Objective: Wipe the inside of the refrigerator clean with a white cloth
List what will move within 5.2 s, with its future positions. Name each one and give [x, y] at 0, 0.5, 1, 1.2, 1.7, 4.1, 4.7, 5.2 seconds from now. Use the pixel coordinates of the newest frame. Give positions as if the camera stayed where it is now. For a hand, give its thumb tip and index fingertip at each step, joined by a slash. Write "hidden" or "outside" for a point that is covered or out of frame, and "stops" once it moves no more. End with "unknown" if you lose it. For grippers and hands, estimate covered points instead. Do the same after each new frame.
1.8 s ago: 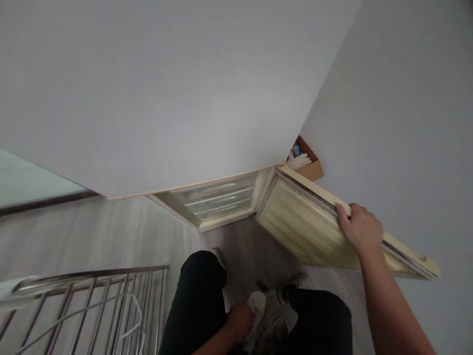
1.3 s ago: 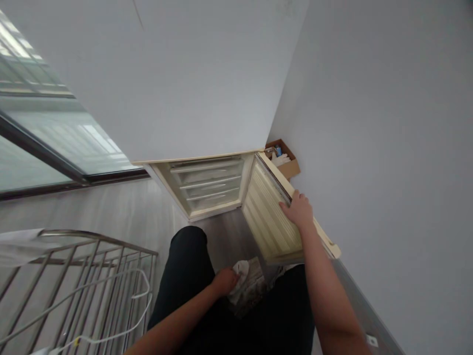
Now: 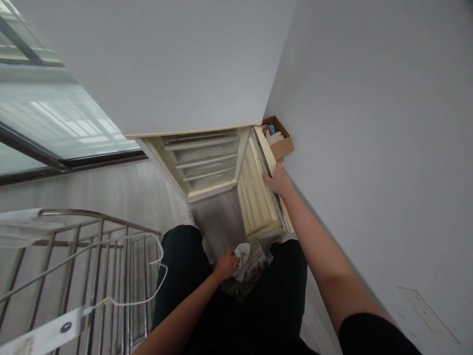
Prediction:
white cloth: [242, 258] [243, 261] [244, 266] [244, 268] [231, 272] [241, 248] [283, 224] [266, 221]
lower refrigerator door: [265, 187] [261, 188] [261, 192] [260, 193] [229, 188] [207, 172] stops
right hand: [264, 175]/[273, 168] [261, 172]/[270, 167] [260, 173]/[271, 167] [259, 172]/[271, 168] [228, 172]/[246, 164] unknown

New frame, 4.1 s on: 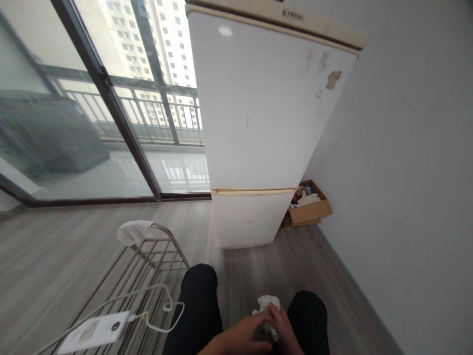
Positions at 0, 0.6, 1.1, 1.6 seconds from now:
white cloth: [268, 305] [319, 299] [298, 286] [299, 288]
left hand: [267, 343]/[272, 321] [216, 282]/[217, 280] [211, 281]/[212, 272] [211, 280]/[214, 273]

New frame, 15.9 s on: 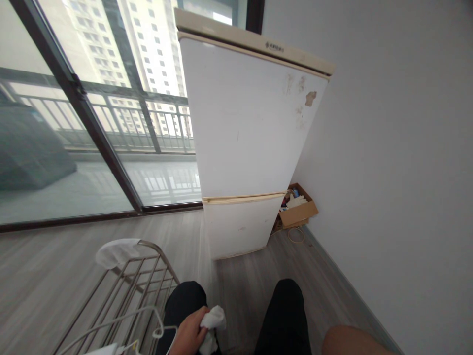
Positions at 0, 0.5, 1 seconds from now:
white cloth: [213, 321] [217, 305] [262, 293]
left hand: [202, 329]/[210, 320] [210, 308]/[214, 301] [252, 312]/[256, 308]

